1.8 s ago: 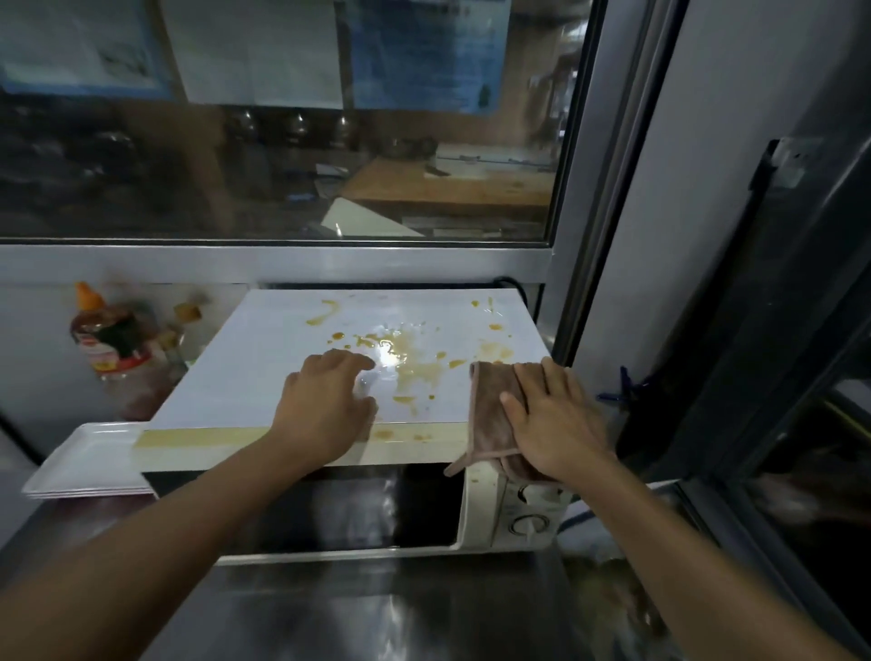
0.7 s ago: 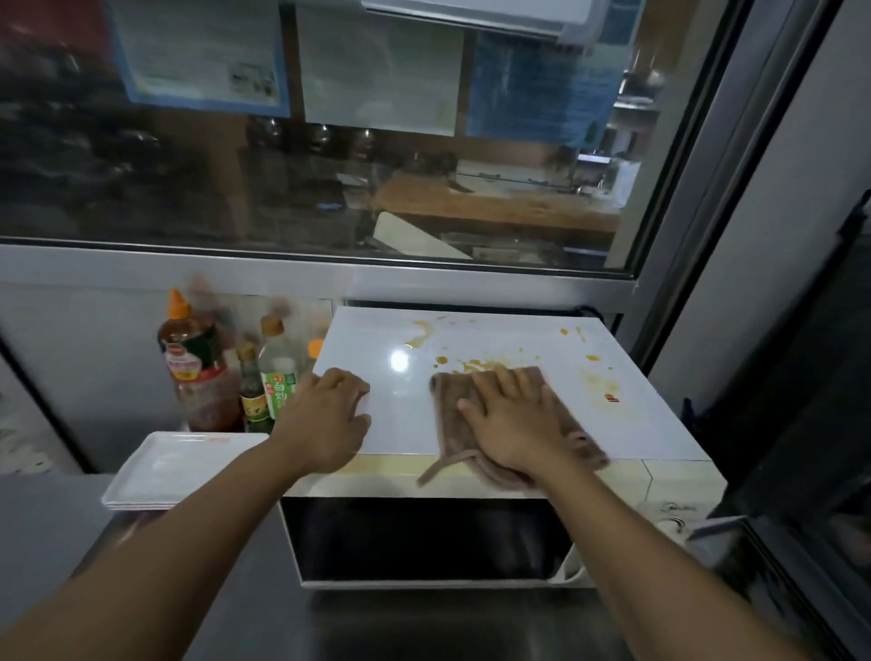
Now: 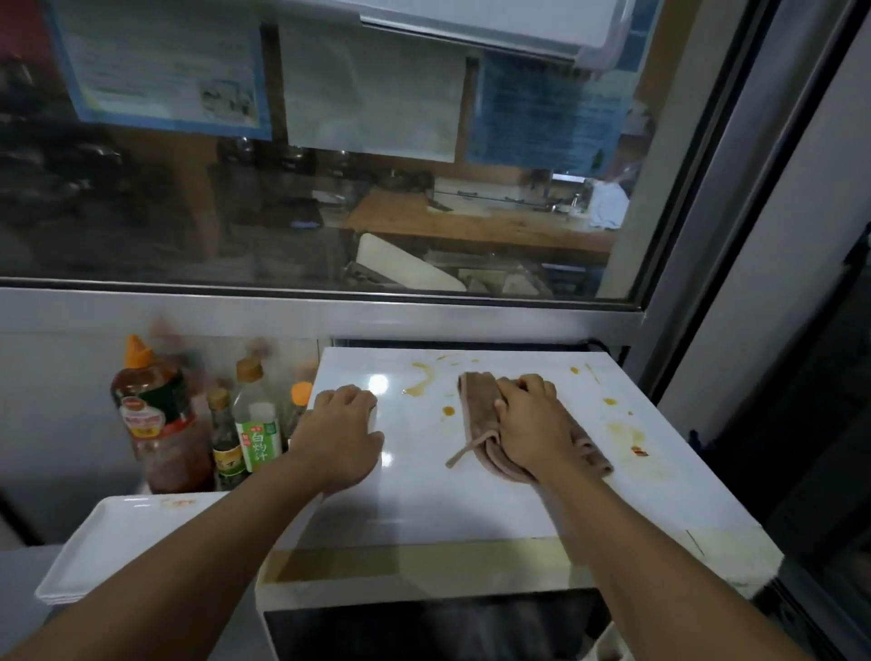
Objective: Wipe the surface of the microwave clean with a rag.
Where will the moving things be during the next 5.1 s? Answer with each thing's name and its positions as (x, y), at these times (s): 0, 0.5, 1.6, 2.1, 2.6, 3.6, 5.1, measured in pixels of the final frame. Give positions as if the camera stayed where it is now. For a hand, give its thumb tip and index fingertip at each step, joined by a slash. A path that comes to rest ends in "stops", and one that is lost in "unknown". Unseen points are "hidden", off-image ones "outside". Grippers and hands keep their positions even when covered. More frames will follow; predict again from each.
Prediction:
brown cloth rag: (514, 428) (466, 393) (581, 395) (622, 451) (634, 449) (468, 541) (443, 509)
left hand: (382, 428)/(375, 399) (376, 408)/(376, 393) (501, 418)/(491, 389) (495, 418)/(487, 393) (470, 472)/(466, 438) (315, 539)/(325, 498) (348, 505)/(348, 468)
right hand: (499, 395)/(496, 383) (438, 381)/(432, 352) (561, 378)/(556, 351) (598, 448)/(588, 400) (626, 441)/(629, 403) (414, 538)/(420, 466) (477, 458)/(500, 477)

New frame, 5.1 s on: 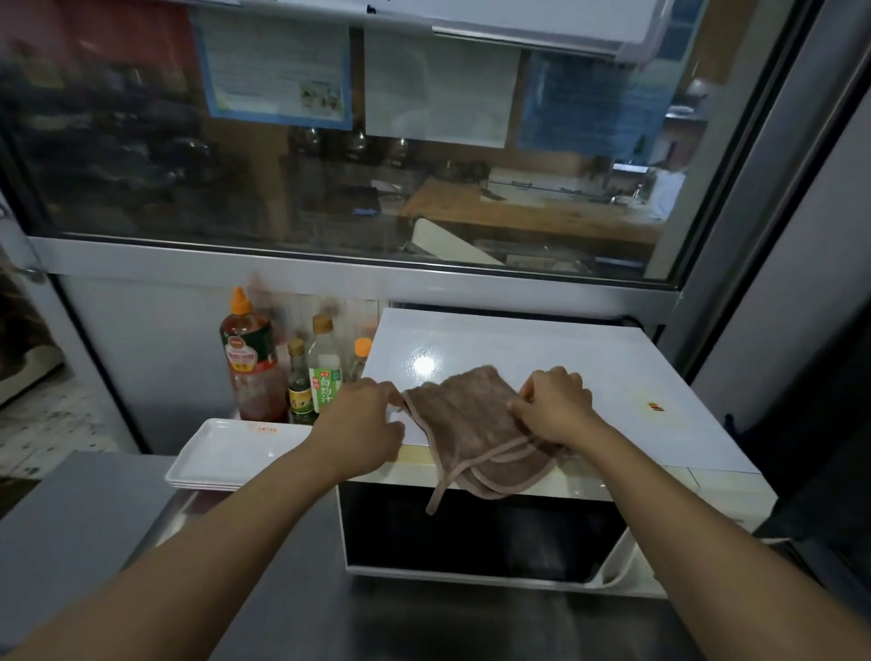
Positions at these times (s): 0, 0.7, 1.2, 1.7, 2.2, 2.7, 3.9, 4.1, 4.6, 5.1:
brown cloth rag: (476, 431) (541, 383) (657, 402) (660, 382) (634, 376) (637, 376) (493, 346) (577, 348) (422, 338) (423, 335)
left hand: (403, 414)/(403, 390) (494, 357)/(512, 369) (604, 399)/(594, 400) (637, 378)/(617, 350) (556, 345)/(554, 332) (557, 346)/(553, 332) (455, 342)/(459, 323) (432, 343)/(439, 328) (401, 348)/(405, 324) (387, 363)/(378, 335)
right hand: (508, 397)/(526, 414) (573, 352)/(545, 288) (686, 393)/(695, 388) (669, 326)/(674, 324) (642, 353)/(651, 342) (643, 350)/(643, 331) (490, 324)/(482, 310) (572, 327)/(560, 314) (408, 318)/(400, 306) (416, 317)/(395, 306)

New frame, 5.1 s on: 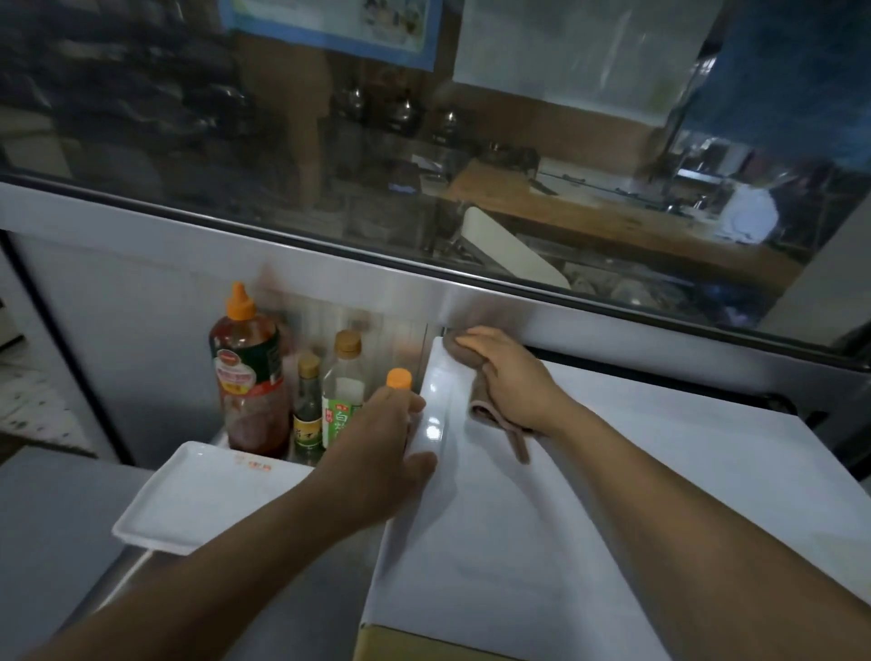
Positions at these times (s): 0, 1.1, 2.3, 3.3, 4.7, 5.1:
brown cloth rag: (487, 386) (514, 503) (808, 589) outside (526, 580) (517, 550)
left hand: (441, 443)/(430, 392) (441, 466)/(448, 433) (659, 502)/(665, 465) (716, 588)/(724, 542) (426, 597)/(431, 516) (402, 603)/(410, 520)
right hand: (481, 359)/(453, 337) (489, 467)/(458, 465) (795, 565)/(743, 536) outside (541, 560)/(499, 509) (521, 526)/(494, 482)

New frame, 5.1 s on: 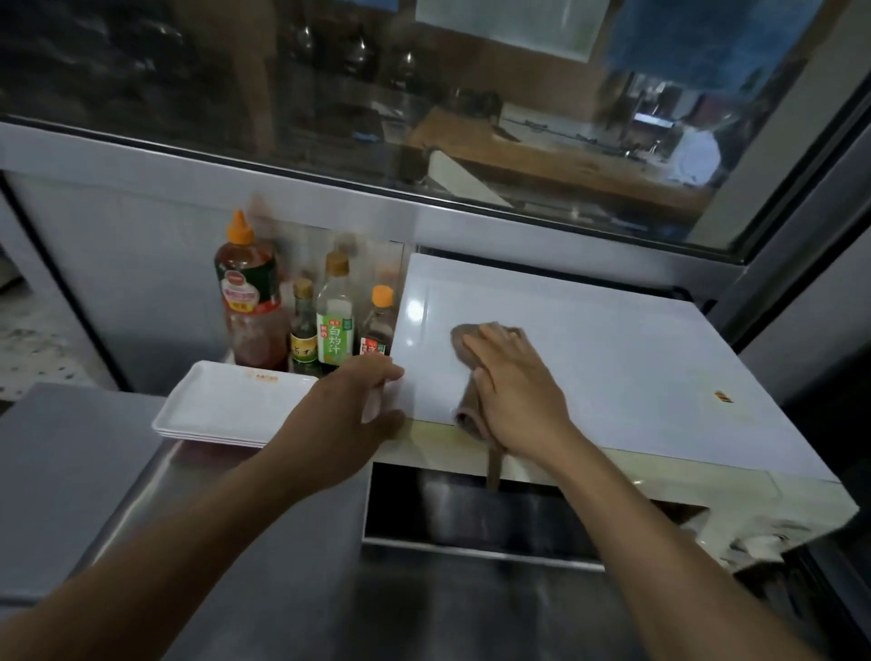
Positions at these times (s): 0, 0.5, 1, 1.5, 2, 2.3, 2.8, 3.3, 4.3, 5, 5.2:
brown cloth rag: (480, 382) (411, 350) (429, 440) (434, 440) (701, 479) (772, 499) (792, 496) (742, 487) (582, 462) (595, 466) (565, 462)
left hand: (404, 408)/(405, 360) (355, 408)/(355, 356) (341, 412)/(362, 369) (375, 435)/(402, 383) (546, 454)/(573, 416) (597, 455)/(600, 432) (647, 463)/(657, 441) (636, 463)/(656, 439) (411, 435)/(430, 415) (408, 434)/(431, 410) (399, 435)/(424, 406)
right hand: (483, 364)/(463, 340) (400, 328)/(386, 339) (429, 456)/(410, 407) (439, 461)/(432, 408) (709, 491)/(694, 442) (778, 503)/(769, 459) (804, 500)/(793, 451) (755, 506)/(729, 448) (582, 475)/(580, 428) (595, 478)/(594, 433) (562, 474)/(563, 429)

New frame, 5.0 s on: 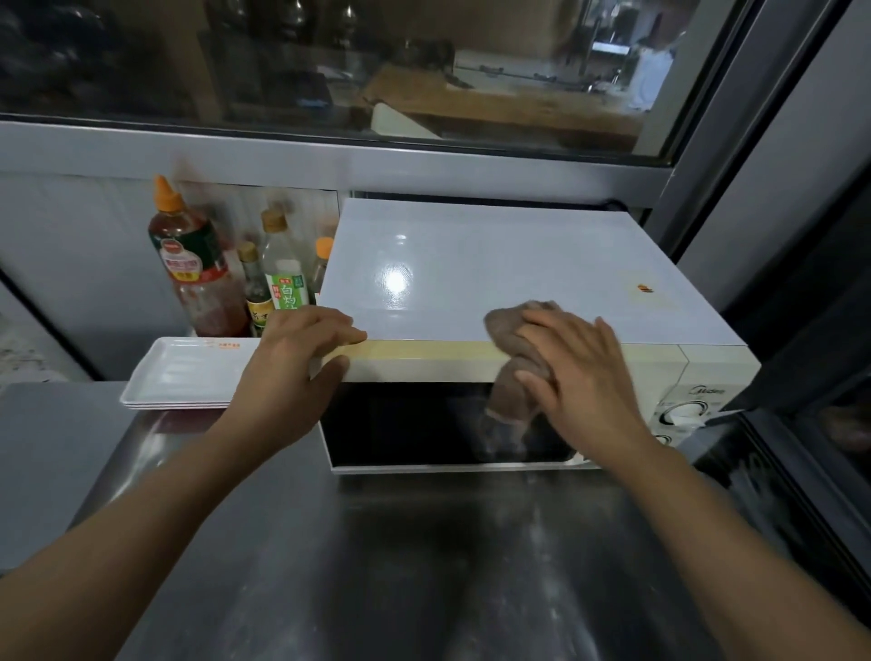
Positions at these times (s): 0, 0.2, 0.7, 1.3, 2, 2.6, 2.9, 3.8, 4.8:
brown cloth rag: (519, 361) (490, 361) (447, 361) (336, 358) (506, 364) (713, 392) (695, 420) (702, 385) (697, 444)
left hand: (340, 355)/(359, 331) (331, 357)/(352, 329) (284, 379)/(295, 325) (269, 355)/(283, 299) (447, 359)/(473, 322) (608, 366)/(635, 337) (625, 371)/(626, 344) (623, 370)/(639, 341) (626, 369)/(639, 342)
right hand: (518, 372)/(516, 332) (488, 372)/(486, 332) (442, 372)/(447, 331) (354, 380)/(333, 329) (492, 378)/(510, 332) (737, 382)/(748, 357) (715, 397)/(712, 374) (693, 377)/(752, 389) (697, 428)/(702, 432)

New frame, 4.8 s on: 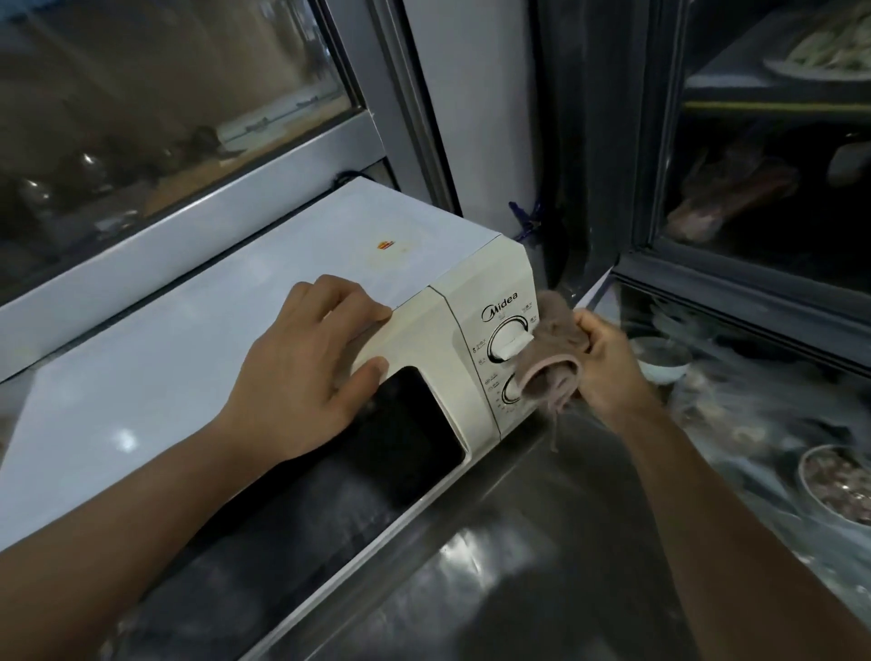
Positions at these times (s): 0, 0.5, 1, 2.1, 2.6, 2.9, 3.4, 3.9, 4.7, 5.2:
brown cloth rag: (551, 354) (530, 366) (526, 378) (539, 416) (487, 411) (498, 439) (518, 434) (484, 474) (452, 408) (438, 396)
right hand: (541, 338)/(546, 340) (533, 362)/(539, 356) (525, 359)/(536, 356) (543, 398)/(550, 390) (499, 381)/(496, 364) (510, 424)/(504, 424) (530, 418)/(537, 405) (496, 452)/(503, 438) (438, 399)/(465, 377) (432, 381)/(458, 358)

